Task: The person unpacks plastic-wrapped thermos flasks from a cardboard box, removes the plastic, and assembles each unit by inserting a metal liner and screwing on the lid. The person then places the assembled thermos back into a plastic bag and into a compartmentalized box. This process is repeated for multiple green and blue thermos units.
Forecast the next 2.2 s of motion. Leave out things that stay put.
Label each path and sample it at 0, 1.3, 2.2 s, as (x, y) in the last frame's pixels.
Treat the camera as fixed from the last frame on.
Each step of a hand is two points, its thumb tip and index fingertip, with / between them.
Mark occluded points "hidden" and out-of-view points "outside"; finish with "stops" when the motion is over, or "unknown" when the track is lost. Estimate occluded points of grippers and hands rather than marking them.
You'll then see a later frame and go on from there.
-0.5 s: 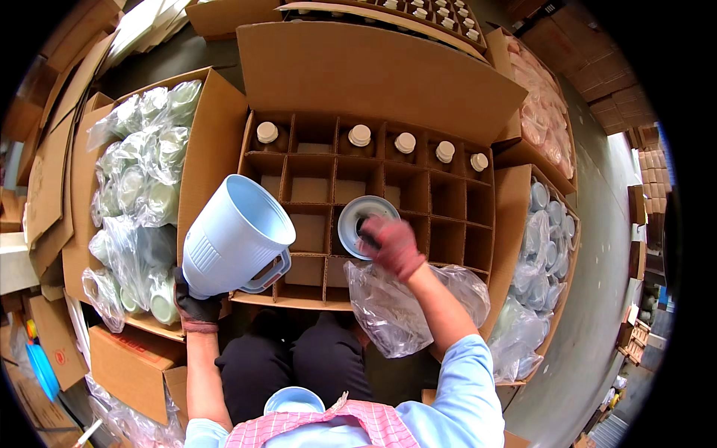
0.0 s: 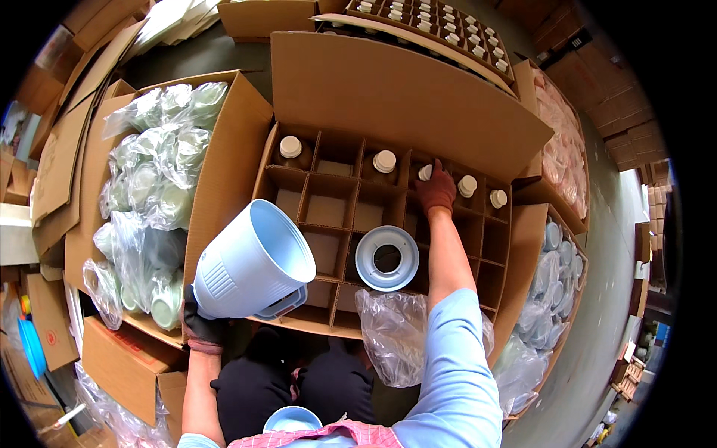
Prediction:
light blue thermos shell with handle: (253, 263) (258, 428) outside
shiny thermos liner with white cap: (423, 178) outside outside
left hand: (182, 287)/(209, 281) (176, 403)/(200, 394) unknown
right hand: (419, 182)/(440, 159) outside (407, 435)/(379, 408)

